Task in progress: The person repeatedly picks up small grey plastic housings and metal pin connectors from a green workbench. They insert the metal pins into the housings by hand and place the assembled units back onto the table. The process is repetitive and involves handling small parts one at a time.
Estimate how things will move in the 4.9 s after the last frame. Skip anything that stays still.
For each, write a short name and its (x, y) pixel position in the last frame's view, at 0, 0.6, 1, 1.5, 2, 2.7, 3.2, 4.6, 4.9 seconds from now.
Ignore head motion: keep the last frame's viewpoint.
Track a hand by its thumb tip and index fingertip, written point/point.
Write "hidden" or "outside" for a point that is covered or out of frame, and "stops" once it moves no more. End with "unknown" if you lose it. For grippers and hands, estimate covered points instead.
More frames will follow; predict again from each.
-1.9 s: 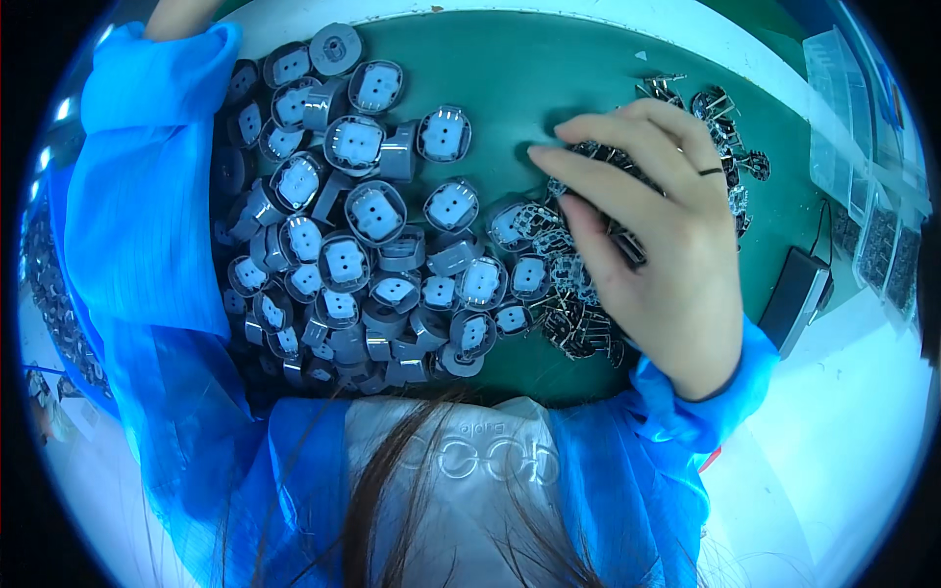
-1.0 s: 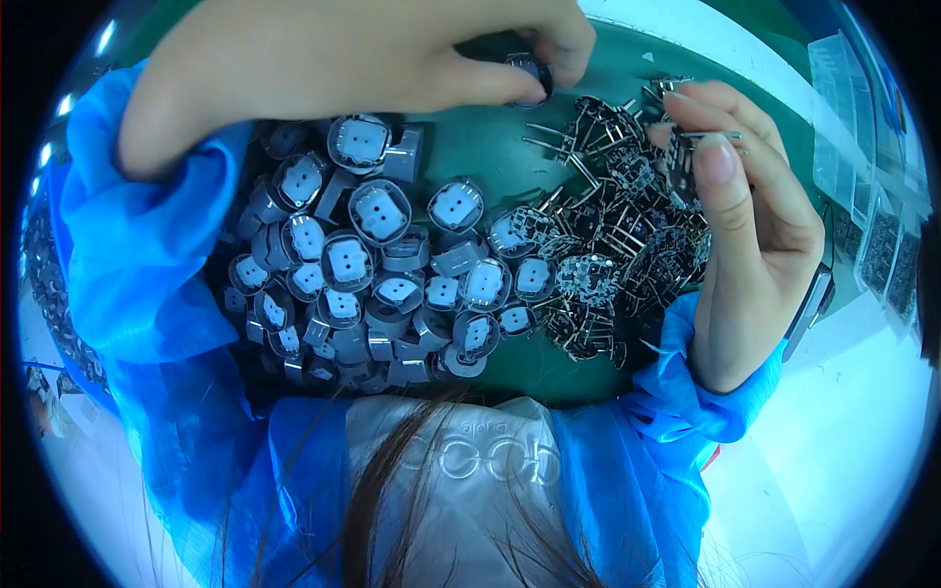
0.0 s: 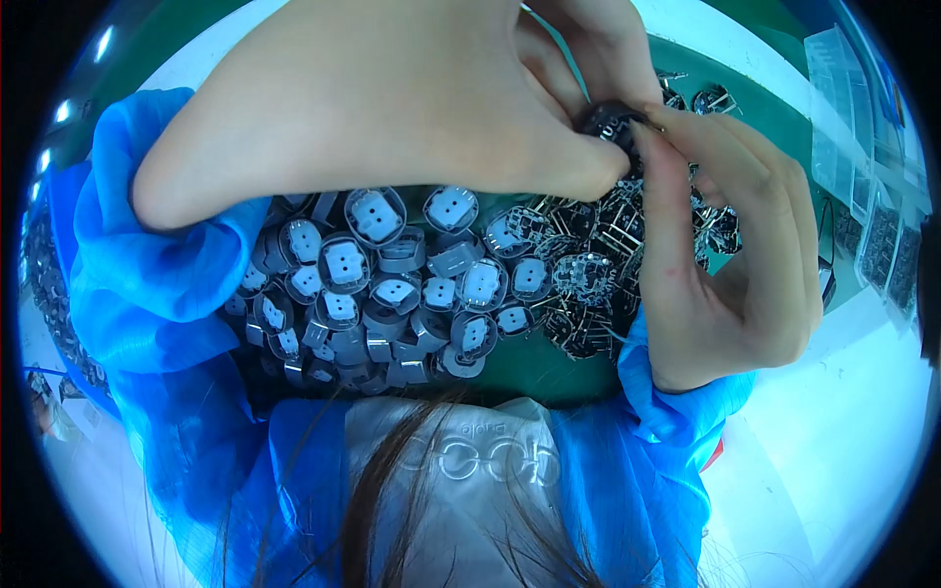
grey plastic housing: (610, 129) (643, 104) hidden hidden hidden hidden hidden hidden hidden
metal pin connector: (623, 137) (666, 138) hidden hidden hidden hidden hidden hidden hidden
grey plastic housing: (375, 88) (375, 88) (375, 88) (419, 94) (499, 121) (507, 139) (597, 138) (638, 122) (636, 120)
metal pin connector: hidden hidden hidden (602, 135) (621, 140) (632, 140) (618, 145) (650, 142) (658, 148)
left hand: (606, 174)/(620, 108) (591, 116)/(592, 50) outside (381, 113)/(465, 95) (484, 160)/(490, 71) (479, 156)/(522, 98) (607, 202)/(639, 136) (611, 176)/(665, 123) (618, 149)/(646, 115)
right hand: (650, 133)/(667, 107) (666, 140)/(673, 72) (571, 159)/(574, 104) (584, 142)/(600, 103) (603, 152)/(611, 112) (638, 137)/(648, 108) (642, 139)/(651, 114) (647, 134)/(674, 47) (649, 148)/(646, 53)

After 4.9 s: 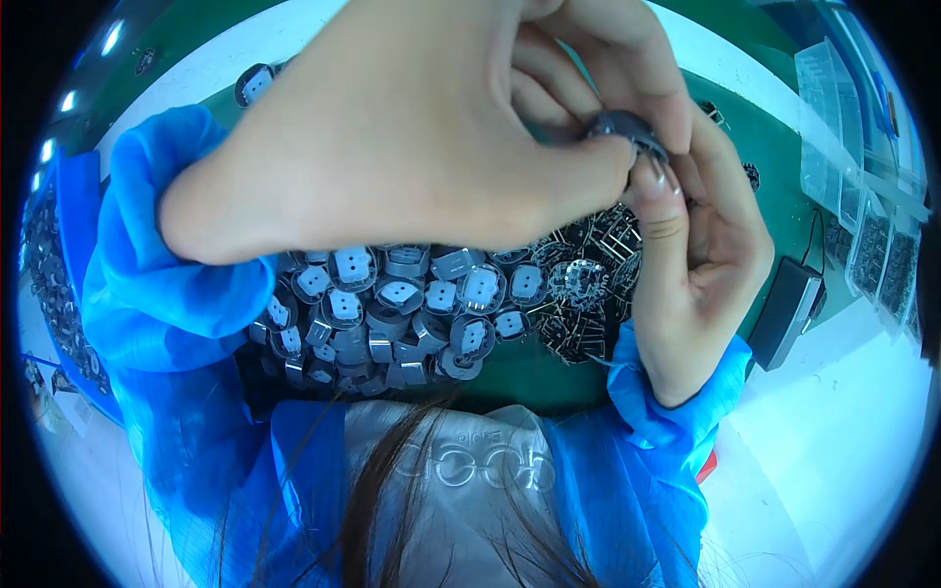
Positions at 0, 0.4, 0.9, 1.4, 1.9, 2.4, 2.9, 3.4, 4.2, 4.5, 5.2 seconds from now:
grey plastic housing: (365, 151) (365, 151) (374, 146) (558, 103) (526, 104) (579, 147) (587, 147) (597, 150) hidden hidden hidden
metal pin connector: hidden hidden (587, 156) (608, 173) (595, 189) (598, 160) (601, 152) (609, 176) hidden hidden hidden
grey plastic housing: (406, 161) (406, 161) (406, 161) (406, 161) (406, 161) (406, 161) (406, 161) (406, 161) (406, 161) (496, 122) (590, 149)
left hand: (610, 159)/(636, 129) outside (377, 207)/(419, 184) (549, 138)/(599, 118) (553, 186)/(604, 139) (569, 191)/(621, 125) (601, 202)/(631, 140) (587, 190)/(633, 146) (423, 158)/(489, 127) (476, 160)/(532, 129) (557, 186)/(603, 122)
right hand: (639, 159)/(639, 72) (496, 198)/(473, 139) (593, 153)/(570, 106) (606, 181)/(610, 132) (601, 175)/(607, 137) (618, 155)/(637, 128) (628, 141)/(647, 124) (599, 159)/(599, 84) (625, 160)/(631, 130) (661, 145)/(673, 122) (632, 182)/(669, 106)

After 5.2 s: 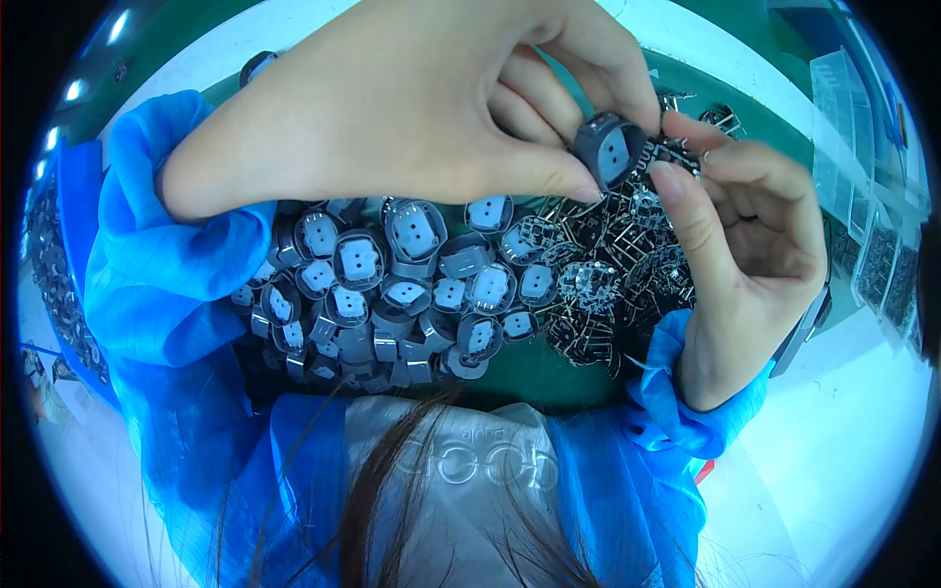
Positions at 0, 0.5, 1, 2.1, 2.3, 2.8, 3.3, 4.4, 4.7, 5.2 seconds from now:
grey plastic housing: (609, 150) (603, 149) (602, 156) (620, 148) (624, 138) (615, 186) hidden hidden hidden hidden
metal pin connector: (666, 162) (622, 161) (619, 163) (642, 156) (646, 148) (639, 205) (649, 248) hidden hidden hidden
grey plastic housing: (487, 210) (487, 210) hidden hidden hidden hidden hidden (504, 204) (515, 122) (566, 140)
metal pin connector: hidden hidden hidden hidden hidden hidden hidden (661, 136) (643, 159) (590, 166)
left hand: (574, 187)/(622, 122) (590, 218)/(627, 139) (604, 194)/(635, 137) (595, 194)/(632, 132) (628, 185)/(658, 108) (547, 219)/(617, 164) (525, 237)/(605, 193) (467, 216)/(514, 176) (504, 166)/(536, 116) (557, 198)/(582, 131)
right hand: (649, 186)/(690, 110) (645, 166)/(652, 138) (642, 153)/(657, 133) (659, 150)/(680, 122) (645, 146)/(656, 70) (648, 221)/(607, 108) (603, 218)/(592, 132) (653, 137)/(658, 106) (637, 157)/(642, 116) (603, 162)/(617, 129)

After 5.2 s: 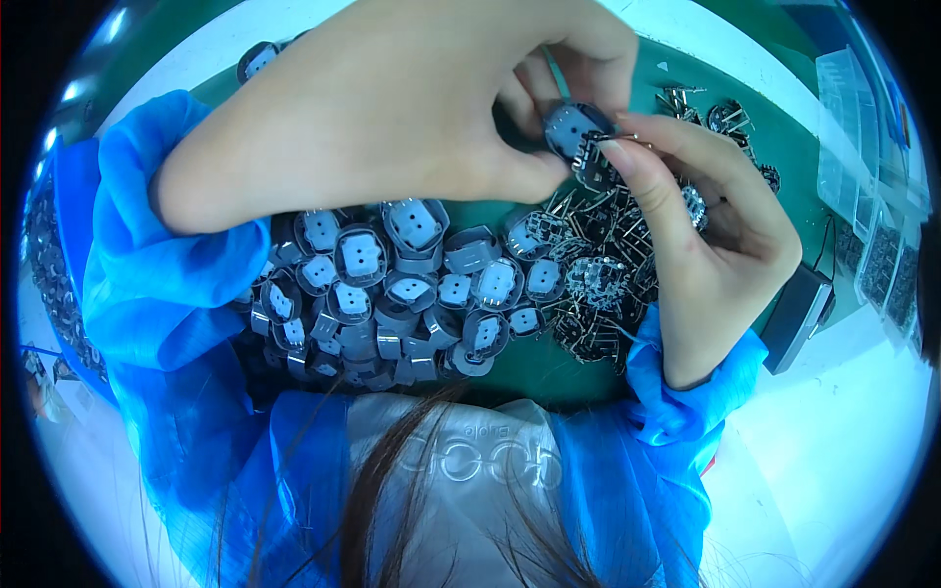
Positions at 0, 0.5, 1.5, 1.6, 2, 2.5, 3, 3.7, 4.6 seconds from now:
grey plastic housing: (575, 132) (600, 157) (601, 108) outside hidden hidden hidden hidden hidden
metal pin connector: (597, 159) (618, 168) (622, 141) hidden hidden hidden hidden hidden hidden
grey plastic housing: (341, 44) (341, 44) (341, 44) (341, 44) (341, 44) (532, 116) (613, 138) (702, 156) (687, 176)
metal pin connector: hidden hidden hidden (556, 36) (524, 67) (656, 146) (728, 154) (722, 171) (693, 192)
grey plastic housing: hidden hidden hidden (369, 136) (369, 136) (528, 185) (542, 191) stops
left hand: (564, 193)/(589, 122) (556, 198)/(598, 139) (574, 146)/(630, 107) outside outside (484, 123)/(545, 68) (585, 156)/(628, 119) (660, 210)/(700, 135) (625, 180)/(654, 137)
right hand: (611, 155)/(626, 121) (627, 159)/(646, 133) (605, 138)/(612, 58) (617, 69)/outside (549, 60)/(539, 45) (660, 137)/(676, 113) (723, 157)/(749, 144) (725, 189)/(762, 172) (700, 197)/(729, 174)

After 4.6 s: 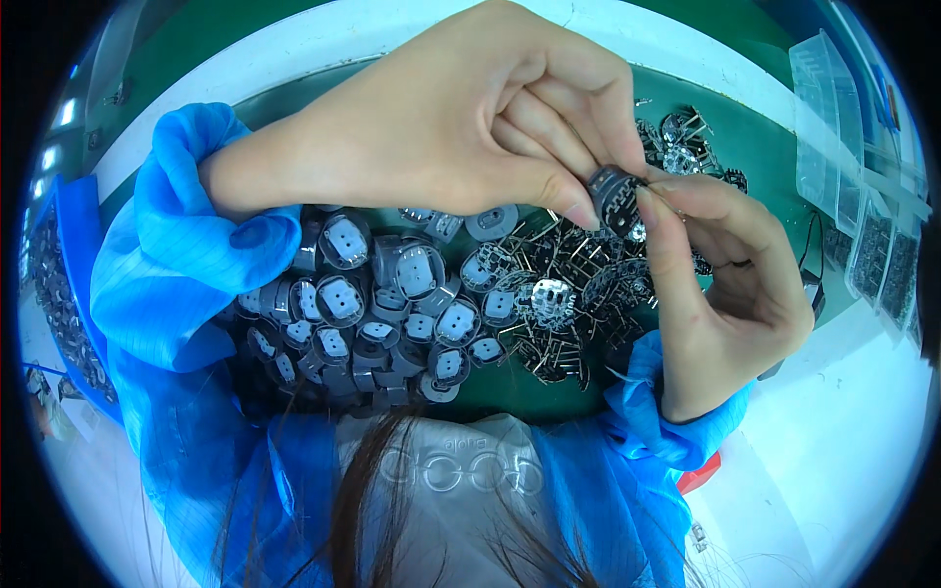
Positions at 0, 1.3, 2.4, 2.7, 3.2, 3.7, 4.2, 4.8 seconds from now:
grey plastic housing: hidden (497, 135) (581, 136) (591, 165) (584, 172) (600, 139) hidden hidden
metal pin connector: hidden hidden (657, 187) (634, 189) (600, 180) (609, 165) hidden hidden
grey plastic housing: hidden (453, 94) (453, 94) (453, 94) (453, 94) (453, 94) (453, 94) (497, 95)
left hand: (562, 205)/(593, 158) outside (591, 189)/(630, 142) (607, 196)/(645, 130) (556, 206)/(573, 144) (575, 177)/(619, 125) outside (492, 141)/(521, 91)
right hand: (641, 214)/(667, 189) (651, 118)/(664, 76) (652, 174)/(646, 108) (643, 177)/(651, 132) (613, 180)/(637, 154) (608, 163)/(638, 95) (650, 113)/(659, 72) (639, 150)/(630, 86)

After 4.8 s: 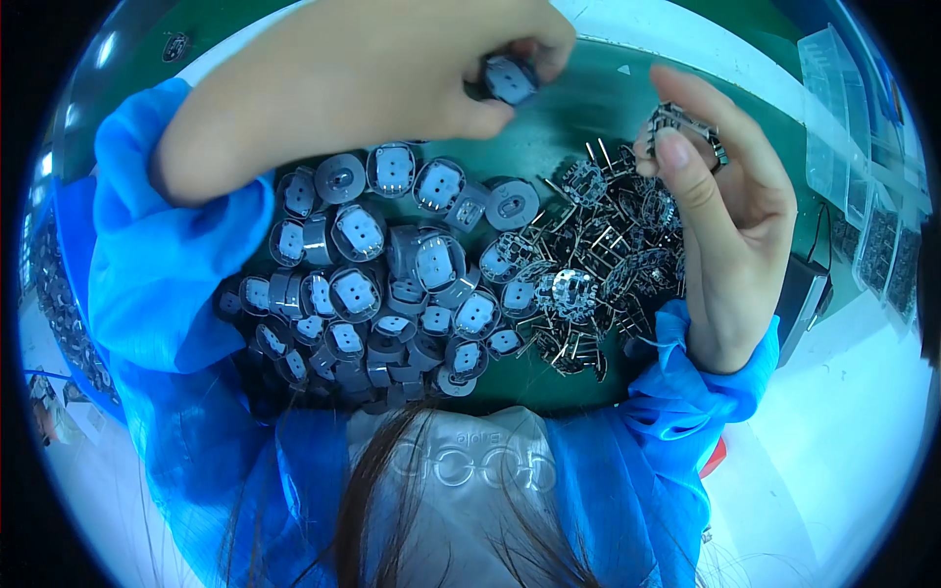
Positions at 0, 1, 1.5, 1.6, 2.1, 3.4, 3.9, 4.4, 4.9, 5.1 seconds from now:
grey plastic housing: (509, 79) (617, 137) (622, 149) (618, 150) (637, 149) hidden hidden hidden hidden hidden
metal pin connector: (682, 135) (643, 158) (638, 157) (636, 158) (656, 161) hidden hidden hidden hidden hidden
grey plastic housing: (395, 123) (395, 123) (395, 123) (395, 123) (395, 123) (395, 123) (395, 123) (460, 111) (564, 125) (580, 147)
metal pin connector: hidden hidden hidden hidden hidden hidden (784, 155) (675, 142) (638, 162) (640, 188)
left hand: (506, 128)/(535, 75) (588, 183)/(623, 120) (584, 183)/(612, 129) (581, 183)/(614, 132) (597, 182)/(628, 122) outside outside (445, 152)/(500, 117) (566, 177)/(616, 126) (630, 175)/(669, 119)
right hand: (663, 138)/(649, 71) (654, 153)/(669, 125) (659, 145)/(674, 125) (662, 146)/(678, 129) (671, 146)/(685, 126) (786, 153)/(791, 132) (769, 169)/(770, 143) (667, 162)/(693, 122) (656, 180)/(693, 129) (658, 191)/(685, 153)

